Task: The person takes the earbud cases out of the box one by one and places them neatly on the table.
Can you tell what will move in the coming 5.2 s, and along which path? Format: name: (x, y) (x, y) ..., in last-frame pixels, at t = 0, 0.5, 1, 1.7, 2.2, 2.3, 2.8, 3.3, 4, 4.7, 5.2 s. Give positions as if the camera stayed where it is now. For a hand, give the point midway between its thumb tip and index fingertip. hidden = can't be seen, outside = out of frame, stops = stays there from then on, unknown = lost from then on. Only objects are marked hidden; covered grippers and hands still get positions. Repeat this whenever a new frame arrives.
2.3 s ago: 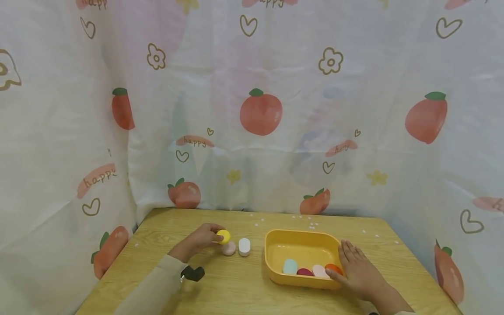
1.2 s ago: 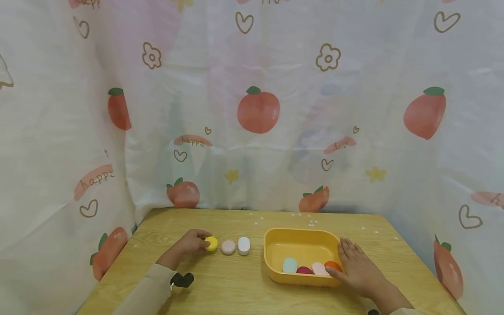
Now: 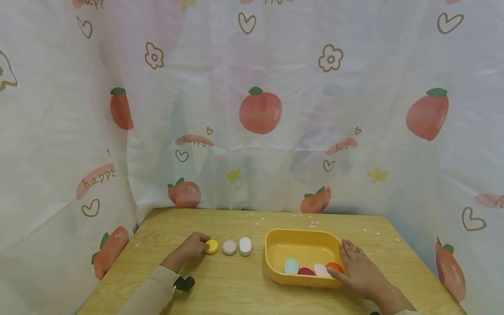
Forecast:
left hand: (219, 241) (218, 236) (233, 228) (264, 225) (282, 226) (285, 227) (292, 233) (298, 241) (301, 250) (304, 254) (304, 259)

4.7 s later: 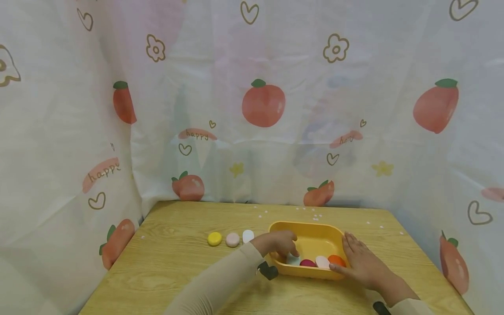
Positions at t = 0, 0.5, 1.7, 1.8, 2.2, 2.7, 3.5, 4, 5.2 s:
light blue oval earbud case: (293, 260) (296, 258) (298, 256) (299, 255) (301, 248) (295, 240) (280, 231) (268, 229) (234, 223)
left hand: (306, 248) (306, 253) (308, 251) (308, 249) (311, 246) (306, 237) (291, 228) (280, 227) (245, 220)

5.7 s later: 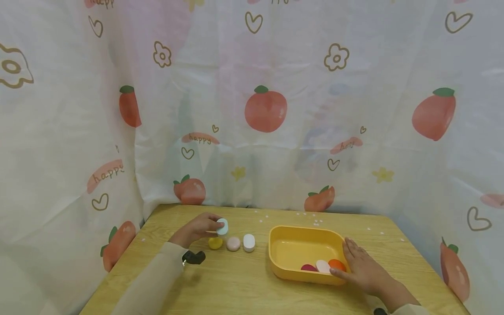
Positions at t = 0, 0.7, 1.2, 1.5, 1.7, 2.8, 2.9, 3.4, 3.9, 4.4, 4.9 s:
light blue oval earbud case: (222, 227) (208, 231) (202, 236) (200, 236) stops
left hand: (234, 222) (220, 225) (214, 230) (213, 231) (212, 232) (210, 233) (210, 233) (209, 233) (208, 228) (216, 224) (230, 220)

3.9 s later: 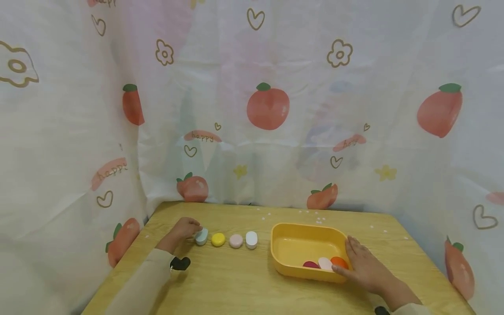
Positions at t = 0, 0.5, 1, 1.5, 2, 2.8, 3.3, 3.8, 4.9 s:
left hand: (210, 226) (219, 222) (232, 218) (250, 216) (267, 217) (287, 227) (299, 232) (310, 237) (321, 255)

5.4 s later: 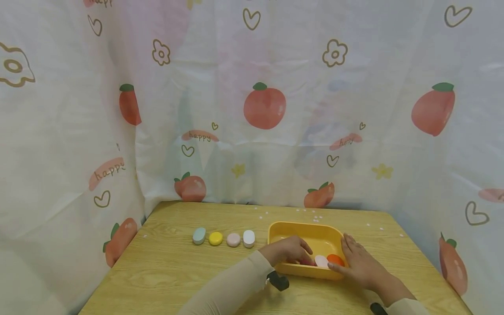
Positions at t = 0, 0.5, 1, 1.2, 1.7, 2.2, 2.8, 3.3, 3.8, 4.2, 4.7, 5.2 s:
magenta round earbud case: (309, 263) (310, 261) (309, 258) (306, 255) (300, 249) (289, 242) (275, 242) (266, 246) (256, 255) (253, 260) (249, 264) (248, 266)
left hand: (320, 259) (318, 260) (317, 255) (315, 254) (311, 248) (300, 240) (285, 241) (277, 244) (266, 252) (262, 258) (258, 262) (259, 263)

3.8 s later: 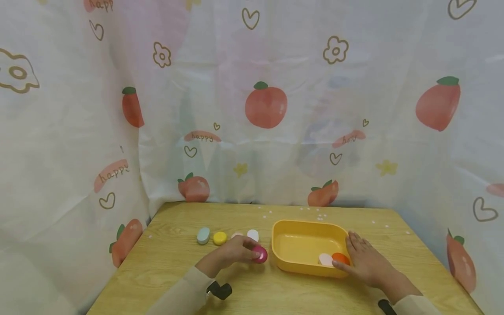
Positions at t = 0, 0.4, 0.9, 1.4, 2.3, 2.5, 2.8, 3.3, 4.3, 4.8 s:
magenta round earbud case: (260, 255) (256, 259) (252, 263) stops
left hand: (270, 251) (266, 257) (262, 262) (263, 262) (263, 262) (263, 262) (262, 261) (262, 252) (293, 241) (306, 240)

